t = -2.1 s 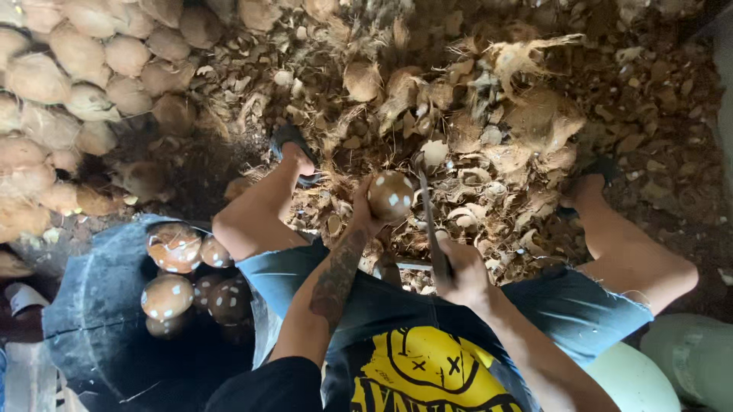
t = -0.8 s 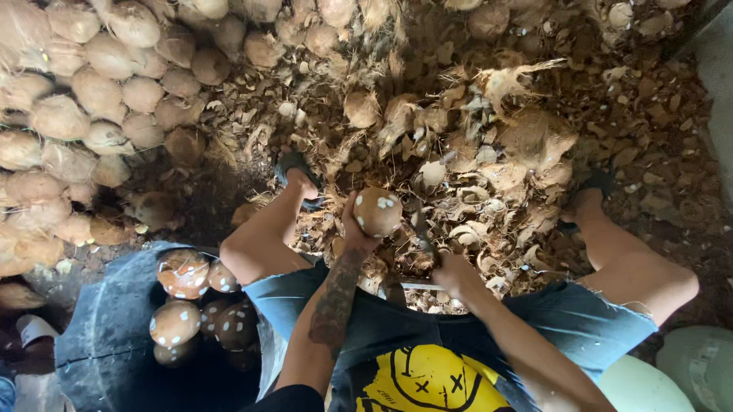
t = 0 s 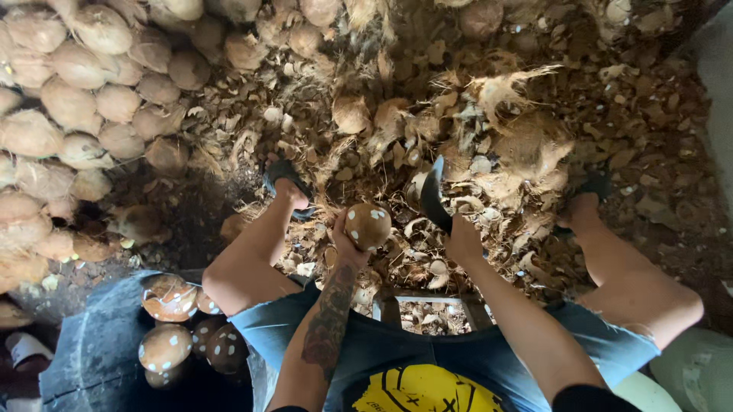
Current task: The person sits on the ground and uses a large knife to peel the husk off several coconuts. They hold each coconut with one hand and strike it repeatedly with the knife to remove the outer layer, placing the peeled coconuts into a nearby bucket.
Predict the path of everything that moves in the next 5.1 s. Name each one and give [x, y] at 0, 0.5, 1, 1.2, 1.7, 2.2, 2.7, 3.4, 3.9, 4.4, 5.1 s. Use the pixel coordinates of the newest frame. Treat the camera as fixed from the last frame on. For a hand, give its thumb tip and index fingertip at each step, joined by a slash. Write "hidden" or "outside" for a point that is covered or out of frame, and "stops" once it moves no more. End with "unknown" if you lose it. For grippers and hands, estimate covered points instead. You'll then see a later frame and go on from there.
peeled coconut with white spots: [368, 227] [367, 226] [374, 222] [373, 217] [349, 215] [200, 272] [172, 356] [187, 333] [176, 344] stops
left hand: [344, 210]/[360, 212] [349, 210]/[365, 212] [354, 203]/[370, 207] [352, 198]/[368, 202] [321, 199]/[343, 196] [164, 280]/[169, 259] [142, 372]/[148, 359] [166, 358]/[168, 347] [205, 217]/[205, 208] [398, 188]/[394, 180] [363, 197]/[364, 196]
right hand: [443, 238]/[453, 222] [447, 220]/[448, 200] [453, 216]/[454, 194] [424, 211]/[427, 195] [351, 245]/[365, 193] [215, 293]/[198, 243] [184, 358]/[166, 325] [198, 318]/[188, 312] [310, 188]/[294, 171] [469, 228]/[476, 209] [456, 251]/[458, 240]

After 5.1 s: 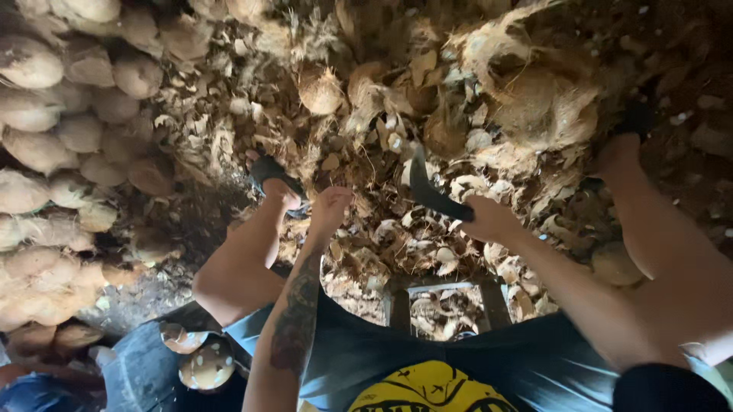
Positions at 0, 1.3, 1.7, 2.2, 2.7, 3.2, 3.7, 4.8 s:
large curved knife: [433, 197] [691, 120] [634, 161] [461, 254] [401, 272] [415, 293] [420, 207] [414, 242]
fibrous brown coconut: [444, 134] [449, 139] [398, 189] [349, 250] [355, 248] [356, 266] [349, 265] [387, 295]
left hand: [349, 199]/[352, 193] [464, 170]/[432, 121] [407, 212]/[375, 173] [305, 242]/[346, 228] [326, 227]/[354, 221] [328, 240]/[355, 236] [313, 246]/[346, 229] [377, 257]/[407, 257]
right hand: [464, 232]/[466, 217] [622, 183]/[631, 173] [556, 213]/[571, 216] [443, 313]/[449, 318] [424, 311]/[425, 298] [420, 308]/[424, 317] [420, 233]/[438, 220] [363, 305]/[378, 311]

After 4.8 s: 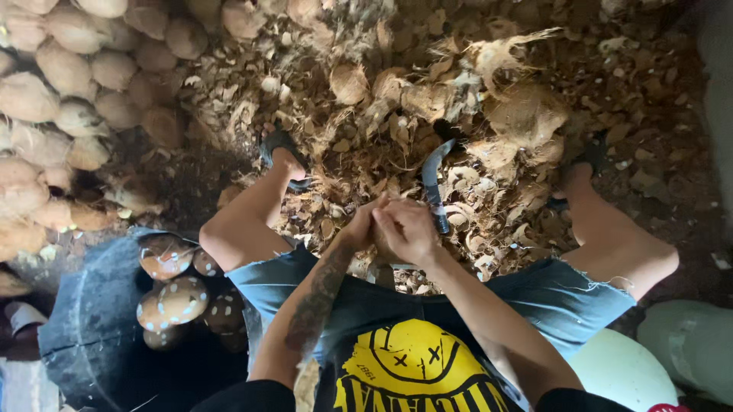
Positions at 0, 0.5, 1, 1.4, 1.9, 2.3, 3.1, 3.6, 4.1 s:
large curved knife: [432, 183] [432, 183] [432, 183] [432, 183] [432, 183] [432, 183] [466, 123] [439, 218] [428, 208]
fibrous brown coconut: [392, 229] [400, 210] [380, 214] [393, 205] [375, 182] [360, 183] [367, 177] [358, 174] [360, 174]
left hand: [394, 188]/[413, 205] [391, 188]/[405, 195] [362, 193]/[378, 197] [380, 175]/[396, 179] [342, 168]/[368, 160] [329, 166]/[356, 164] [344, 162]/[357, 169] [332, 162]/[349, 157] [334, 158]/[352, 168]
right hand: [376, 221]/[384, 237] [333, 226]/[347, 221] [367, 157]/[367, 183] [343, 216]/[357, 219] [455, 135]/[428, 140] [431, 202]/[449, 204] [460, 176]/[466, 177] [456, 249]/[463, 243] [449, 238]/[453, 247]

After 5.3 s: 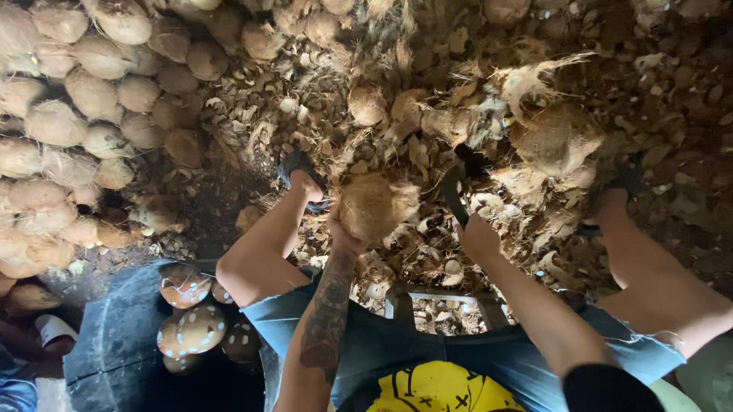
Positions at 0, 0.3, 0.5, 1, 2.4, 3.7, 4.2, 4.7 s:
large curved knife: [454, 198] [445, 198] [433, 206] stops
fibrous brown coconut: [372, 207] [375, 212] [382, 217] [389, 249] [386, 222] [398, 239] [407, 237] [380, 226]
left hand: [342, 203]/[365, 196] [344, 197]/[370, 192] [355, 196]/[383, 196] [365, 236]/[395, 202] [365, 209]/[385, 205] [400, 230]/[412, 216] [386, 230]/[404, 220] [375, 222]/[391, 201]
right hand: [455, 226]/[469, 230] [451, 227]/[463, 226] [432, 222]/[438, 232] [421, 281]/[428, 291] [674, 130]/[675, 160] [374, 244]/[399, 246] [363, 238]/[379, 246] [572, 146]/[538, 175]

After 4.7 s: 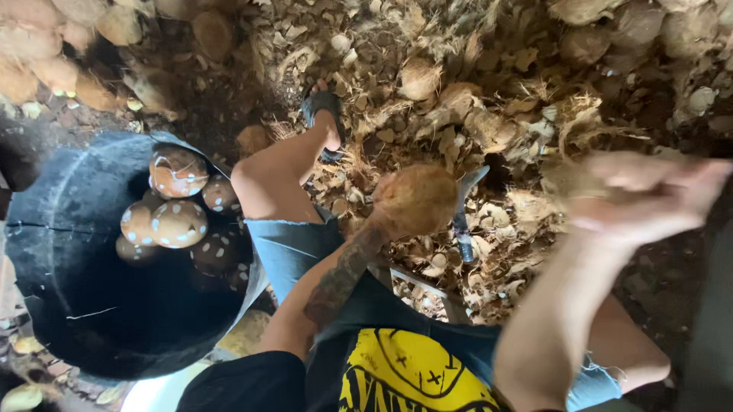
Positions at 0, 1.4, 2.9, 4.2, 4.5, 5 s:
large curved knife: [460, 212] [460, 212] [460, 212] [460, 212] [460, 212] [465, 197]
fibrous brown coconut: [418, 199] [432, 186] [433, 191] [422, 190] [425, 204] [417, 221]
left hand: [416, 193]/[438, 180] [412, 180]/[433, 176] [421, 177]/[424, 178] [398, 167]/[432, 168] [401, 170]/[427, 178] [409, 192]/[421, 206]
right hand: [704, 187]/[630, 205] outside/[686, 196] [430, 193]/[446, 194] [632, 155]/[622, 162] [601, 101]/[624, 104] [449, 238]/[466, 225]

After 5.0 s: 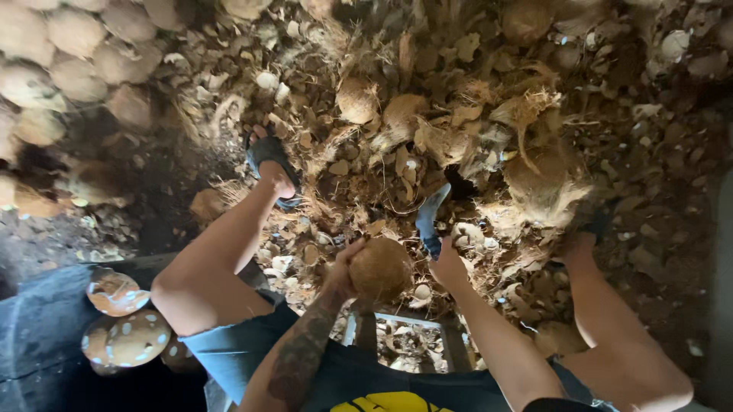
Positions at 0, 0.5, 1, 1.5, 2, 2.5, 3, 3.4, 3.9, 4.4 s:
large curved knife: [427, 227] [454, 251] [392, 320] [392, 344] outside [392, 387] [398, 330] outside [426, 344] [396, 323]
fibrous brown coconut: [380, 269] [368, 247] [353, 242] [355, 237] [357, 243] [365, 245] [363, 248] [357, 254] [349, 247] [355, 245]
left hand: [364, 242]/[383, 250] [337, 224]/[374, 228] [336, 228]/[359, 224] [335, 227]/[358, 223] [337, 229]/[359, 224] [349, 234]/[365, 224] [342, 225]/[362, 220] [327, 234]/[359, 228] [315, 219]/[344, 206] [326, 227]/[352, 220]
right hand: [426, 263]/[442, 241] [435, 282]/[440, 268] [397, 341]/[399, 333] [393, 349]/[396, 348] [404, 374]/[406, 358] outside [397, 350]/[395, 342] outside [401, 336]/[409, 340] [400, 349]/[401, 341]

